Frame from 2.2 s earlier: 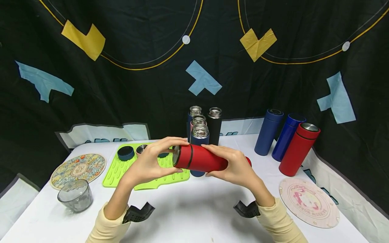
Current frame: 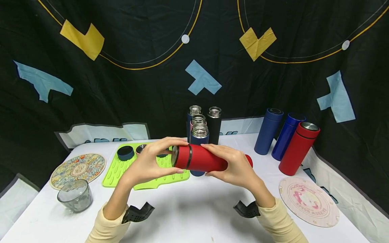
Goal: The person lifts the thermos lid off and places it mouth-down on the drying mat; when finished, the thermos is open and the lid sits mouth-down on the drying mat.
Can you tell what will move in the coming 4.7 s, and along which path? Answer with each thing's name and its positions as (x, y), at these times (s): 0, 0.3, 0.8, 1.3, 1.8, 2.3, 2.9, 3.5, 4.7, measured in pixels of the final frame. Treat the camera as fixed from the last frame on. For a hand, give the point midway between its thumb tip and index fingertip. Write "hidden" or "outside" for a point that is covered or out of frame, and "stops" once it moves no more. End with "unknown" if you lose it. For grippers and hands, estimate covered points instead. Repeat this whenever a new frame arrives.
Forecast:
red thermos body: (216, 160) (211, 161) (217, 157) (215, 160) (217, 158) (214, 147) (226, 141) (225, 139) (217, 141)
red thermos lid with steel top: (181, 157) (182, 157) (180, 151) (182, 157) (180, 152) (172, 144) (153, 151) (136, 153) (120, 165)
left hand: (180, 156) (180, 158) (178, 150) (180, 157) (178, 150) (170, 145) (150, 151) (136, 152) (118, 164)
right hand: (200, 161) (200, 162) (200, 157) (201, 160) (201, 157) (210, 148) (220, 136) (220, 133) (213, 135)

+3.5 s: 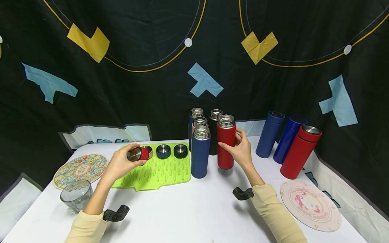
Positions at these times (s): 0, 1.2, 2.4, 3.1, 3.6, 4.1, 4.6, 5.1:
red thermos body: (226, 142) (219, 143) stops
red thermos lid with steel top: (138, 155) (122, 166) hidden (116, 169) stops
left hand: (138, 153) (120, 165) (130, 159) (141, 174) (138, 180) stops
right hand: (222, 135) (215, 137) (219, 142) (252, 148) (277, 149) (302, 144) (302, 146) (296, 147)

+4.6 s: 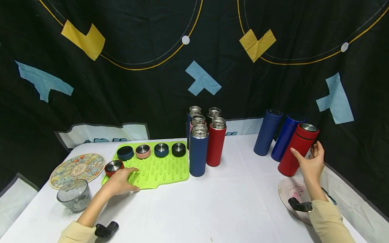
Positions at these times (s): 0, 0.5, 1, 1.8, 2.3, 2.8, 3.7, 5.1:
red thermos body: (296, 153) (296, 153) (289, 154) (245, 170) (220, 173) (202, 169) (200, 161) (209, 160)
red thermos lid with steel top: (308, 130) (308, 130) (300, 131) (250, 143) (218, 147) (191, 148) (175, 158) (177, 158)
left hand: (136, 180) (136, 180) (136, 179) (148, 167) (164, 162) (176, 154) (175, 159) (177, 158)
right hand: (300, 144) (294, 144) (286, 145) (242, 160) (215, 164) (195, 161) (188, 161) (195, 161)

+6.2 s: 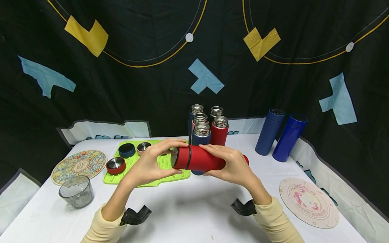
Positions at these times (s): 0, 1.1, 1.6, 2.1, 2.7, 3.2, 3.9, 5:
red thermos body: (214, 160) (214, 159) (216, 157) (215, 160) (217, 157) (215, 160) (213, 153) (225, 154)
red thermos lid with steel top: (181, 157) (180, 157) (179, 151) (181, 158) (179, 152) (181, 156) (174, 149) (147, 154)
left hand: (180, 158) (179, 156) (178, 152) (179, 159) (177, 151) (178, 157) (171, 148) (148, 153)
right hand: (198, 161) (198, 160) (198, 157) (199, 161) (198, 157) (200, 160) (203, 154) (220, 148)

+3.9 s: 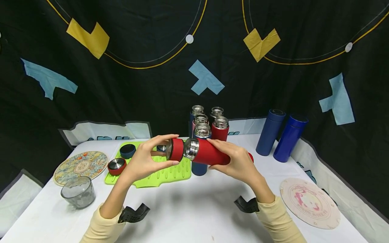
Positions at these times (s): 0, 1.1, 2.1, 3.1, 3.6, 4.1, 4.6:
red thermos body: (214, 153) (225, 154) (224, 154) (221, 154) stops
red thermos lid with steel top: (174, 149) (149, 154) (141, 162) stops
left hand: (172, 149) (149, 154) (141, 161) (139, 159) (145, 177) (142, 184) (142, 185)
right hand: (204, 154) (220, 149) (221, 148) (218, 147) (231, 145) (258, 135) (289, 131)

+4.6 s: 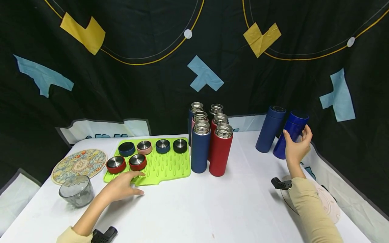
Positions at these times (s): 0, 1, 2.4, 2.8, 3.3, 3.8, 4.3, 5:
glossy blue thermos body: (289, 137) (290, 139) (238, 171) (216, 169) (211, 168) (212, 173) (212, 171) (213, 168)
glossy blue thermos lid: (299, 117) (299, 117) (236, 143) (208, 142) (190, 159) (187, 171) (187, 170) (187, 161)
left hand: (141, 183) (141, 179) (171, 158) (181, 152) (187, 160) (187, 172) (187, 169) (187, 158)
right hand: (289, 127) (288, 129) (235, 159) (211, 157) (200, 166) (198, 171) (199, 171) (199, 168)

